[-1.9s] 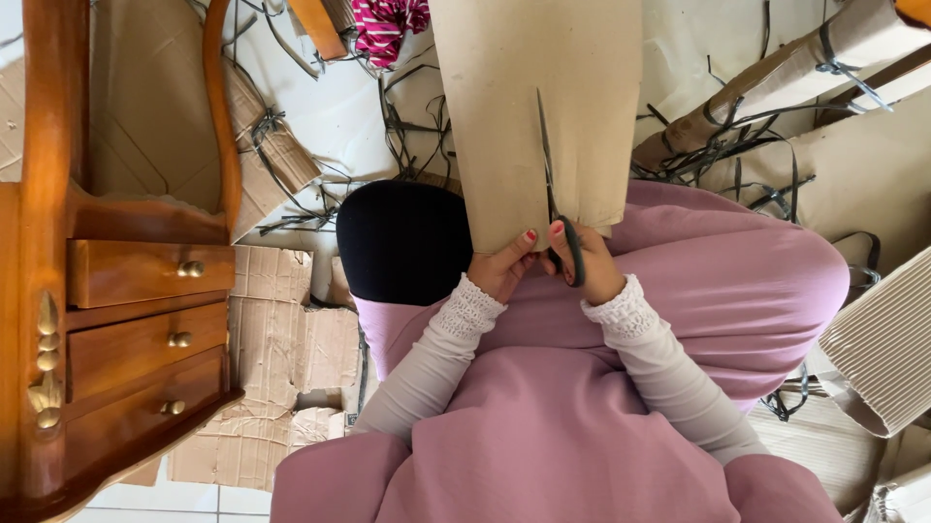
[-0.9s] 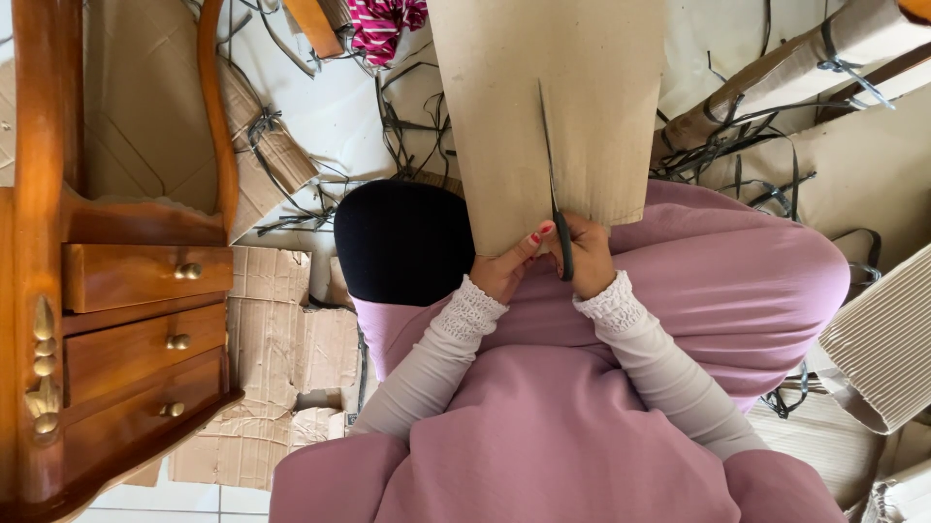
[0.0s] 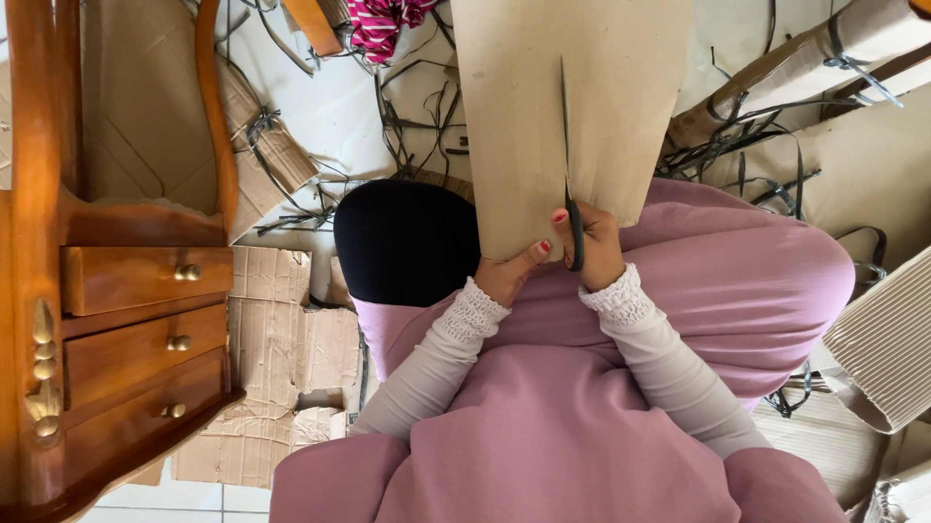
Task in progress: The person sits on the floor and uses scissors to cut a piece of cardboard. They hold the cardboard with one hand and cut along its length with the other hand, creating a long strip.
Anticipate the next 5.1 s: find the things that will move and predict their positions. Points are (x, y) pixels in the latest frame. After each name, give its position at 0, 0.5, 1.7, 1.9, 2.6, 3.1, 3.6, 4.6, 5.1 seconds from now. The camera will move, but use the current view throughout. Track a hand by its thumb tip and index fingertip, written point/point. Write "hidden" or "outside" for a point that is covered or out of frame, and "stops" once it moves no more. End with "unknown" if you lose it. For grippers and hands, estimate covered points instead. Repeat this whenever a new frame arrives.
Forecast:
black-handled scissors: (569, 174) (578, 168) (602, 140) (602, 134) (605, 107) (603, 99) (651, 121) (630, 94) (664, 72)
large brown cardboard sheet: (535, 116) (545, 117) (555, 125) (553, 124) (545, 125) (549, 110) (575, 101) (545, 103) (556, 112)
long cardboard strip: hidden hidden (671, 81) (669, 78) (673, 52) (700, 44) (799, 55) (779, 40) (792, 29)
left hand: (548, 242)/(539, 209) (553, 245)/(545, 215) (558, 259)/(557, 230) (558, 256)/(557, 226) (569, 274)/(568, 250) (581, 318)/(589, 317) (535, 270)/(543, 245) (530, 275)/(536, 251) (536, 282)/(542, 261)
right hand: (555, 206)/(564, 242) (567, 198)/(572, 235) (593, 175)/(592, 217) (587, 168)/(594, 210) (599, 133)/(603, 183) (591, 129)/(605, 181) (623, 159)/(634, 216) (600, 128)/(609, 158) (637, 96)/(636, 145)

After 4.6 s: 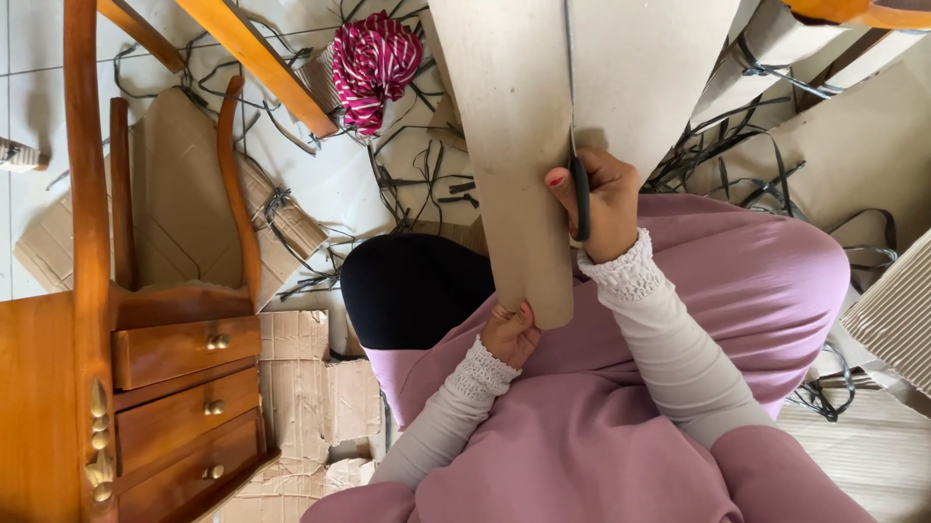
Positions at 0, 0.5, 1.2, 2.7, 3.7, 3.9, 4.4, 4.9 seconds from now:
black-handled scissors: (572, 128) (591, 106) (602, 69) (559, 225) (578, 195) (601, 182) (594, 174) (556, 293)
large brown cardboard sheet: (512, 145) (524, 151) (532, 146) (453, 124) (479, 124) (466, 127) (457, 133) (456, 134)
long cardboard strip: (647, 73) (655, 66) (670, 53) (580, 132) stops
left hand: (525, 303)/(527, 279) (532, 309)/(536, 287) (540, 312)/(545, 290) (484, 243)/(478, 220) (433, 225)/(452, 240) (465, 237)/(450, 219) (482, 227)/(477, 227) (498, 208)/(490, 209)
right hand: (550, 161)/(567, 185) (570, 130)/(584, 170) (581, 103)/(618, 152) (540, 227)/(564, 245) (561, 223)/(582, 234) (581, 212)/(604, 227) (580, 203)/(603, 220) (582, 314)/(563, 352)

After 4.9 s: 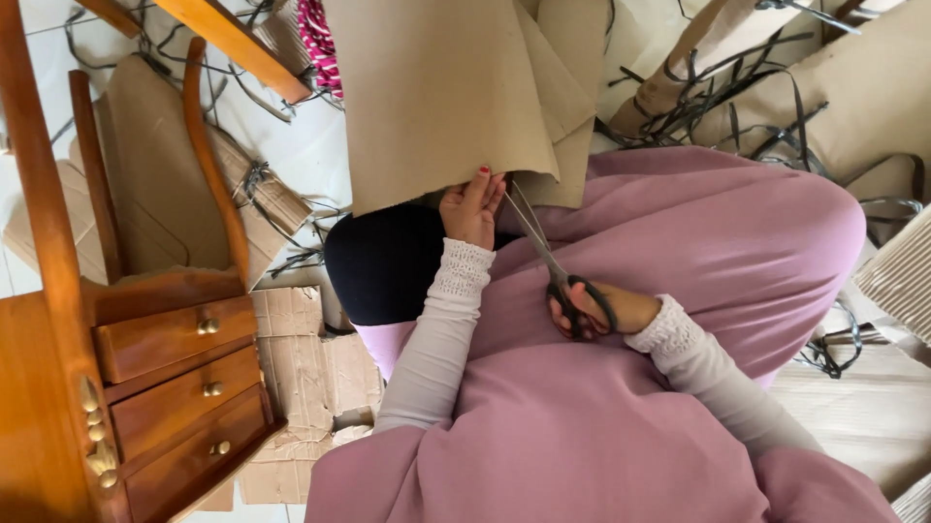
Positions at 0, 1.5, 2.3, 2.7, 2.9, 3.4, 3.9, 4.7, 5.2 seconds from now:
black-handled scissors: (550, 261) (528, 216) (532, 203) (536, 184) (544, 190) (550, 208) (540, 202) (554, 195) (569, 194)
large brown cardboard sheet: (436, 90) (432, 102) (440, 101) (440, 109) (444, 112) (441, 95) (417, 116) (414, 125) (417, 124)
left hand: (488, 171)/(480, 172) (492, 183)/(479, 175) (510, 182)/(499, 172) (513, 202)/(496, 182) (514, 206)/(504, 192) (505, 215)/(481, 194) (522, 224)/(497, 199) (528, 241)/(506, 206) (519, 253)/(501, 220)
right hand: (576, 284)/(558, 322) (519, 231)/(524, 270) (518, 218)/(522, 254) (550, 179)/(520, 238) (555, 173)/(567, 260) (586, 191)/(545, 265) (541, 212)/(539, 268) (583, 176)/(547, 247) (601, 178)/(570, 254)

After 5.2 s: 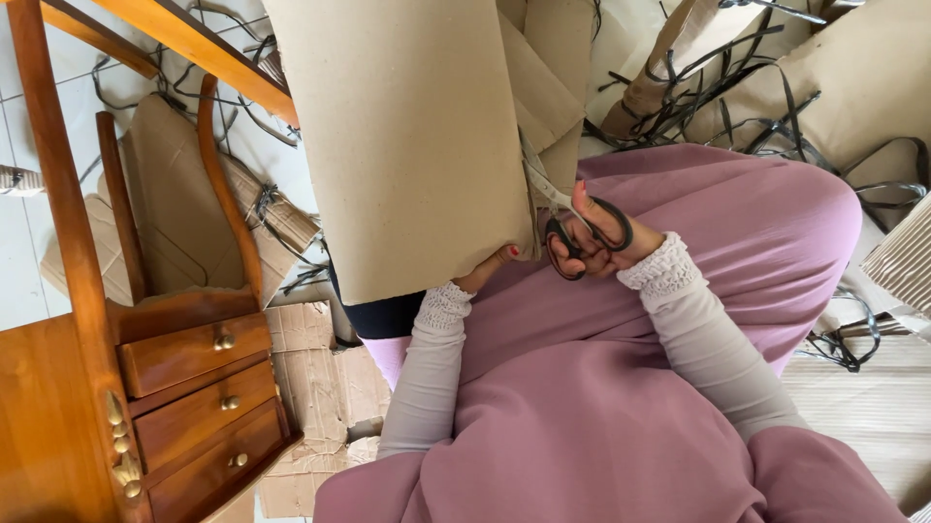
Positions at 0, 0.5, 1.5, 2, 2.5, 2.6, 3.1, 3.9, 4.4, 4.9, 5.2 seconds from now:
black-handled scissors: (553, 195) (537, 188) (536, 161) (544, 146) (548, 127) (541, 127) (543, 107) (507, 80) (534, 104) (535, 109) (542, 107)
large brown cardboard sheet: (407, 138) (434, 127) (444, 135) (450, 142) (448, 157) (444, 157) (442, 167) (436, 177) (445, 176) (448, 174) (448, 183)
long cardboard strip: hidden hidden (572, 103) (588, 94) (595, 94) (589, 93) (586, 89) (555, 74) (557, 78) (565, 72) (566, 71)
left hand: (513, 256)/(495, 226) (500, 236)/(492, 212) (529, 254)/(516, 225) (529, 285)/(521, 267) (534, 306)/(527, 294) (530, 306)/(524, 292) (522, 326)/(527, 318) (532, 330)/(532, 322) (526, 324)/(533, 310) (516, 318)/(520, 311) (517, 333)/(520, 322)
right hand: (582, 177)/(560, 254) (556, 194)/(530, 255) (529, 184)/(543, 233) (541, 168)/(550, 222) (542, 150)/(539, 192) (536, 151)/(539, 198) (546, 121)/(545, 172) (507, 90)/(529, 147) (517, 113)/(543, 156) (522, 117)/(532, 164) (527, 115)/(549, 156)

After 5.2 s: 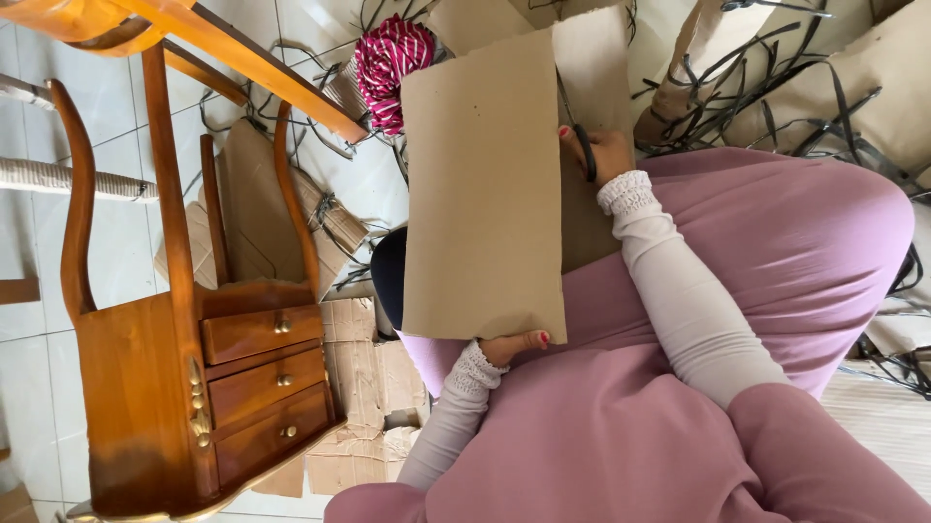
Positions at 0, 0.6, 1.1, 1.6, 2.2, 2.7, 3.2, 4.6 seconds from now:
black-handled scissors: (572, 119) (592, 138) (586, 145) (558, 142) (612, 110) (612, 106) (574, 152) (573, 250)
large brown cardboard sheet: (482, 192) (496, 224) (489, 202) (467, 161) (526, 136) (442, 137) (465, 129) (453, 135)
long cardboard strip: (594, 84) (592, 119) stops
left hand: (543, 336)/(547, 325) (527, 363)/(534, 348) (539, 350)/(538, 328) (547, 279)/(539, 259) (537, 250)/(532, 234) (480, 212)/(472, 195) (498, 227)/(484, 207) (471, 226)/(454, 212)
right hand: (557, 127)/(580, 165) (584, 137)/(590, 153) (568, 144)/(574, 164) (549, 163)/(563, 200) (586, 154)/(618, 171) (574, 154)/(588, 170) (565, 192)/(586, 202) (582, 281)/(580, 303)

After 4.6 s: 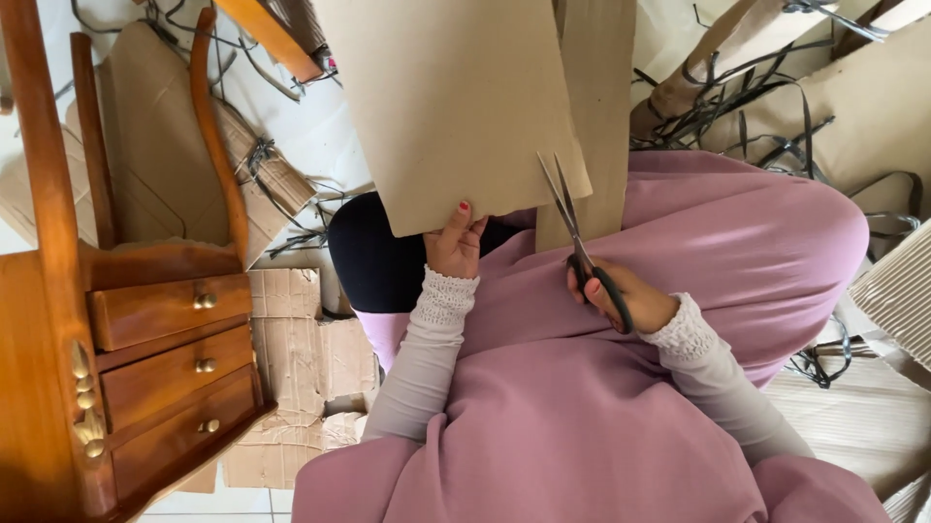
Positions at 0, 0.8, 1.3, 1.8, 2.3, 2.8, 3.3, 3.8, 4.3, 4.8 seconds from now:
black-handled scissors: (575, 240) (565, 255) (565, 241) (565, 238) (568, 238) (565, 226) (562, 226) (551, 241) (544, 242) (542, 238)
large brown cardboard sheet: (458, 94) (450, 95) (476, 100) (470, 101) (461, 100) (481, 106) (471, 110) (421, 106) (464, 108) (461, 103)
left hand: (466, 202)/(448, 184) (452, 208)/(436, 190) (469, 209)/(448, 181) (464, 210)/(445, 184) (466, 205)/(446, 181) (489, 211)/(463, 184) (483, 212)/(457, 184) (466, 202)/(437, 183) (499, 207)/(476, 186) (499, 202)/(481, 180)
right hand: (587, 274)/(572, 293) (576, 287)/(580, 310) (582, 279)/(578, 305) (575, 273)/(587, 294) (565, 274)/(587, 289) (563, 257)/(565, 283) (558, 259)/(557, 281) (550, 288)/(549, 295) (545, 263)/(550, 286) (536, 271)/(552, 288)

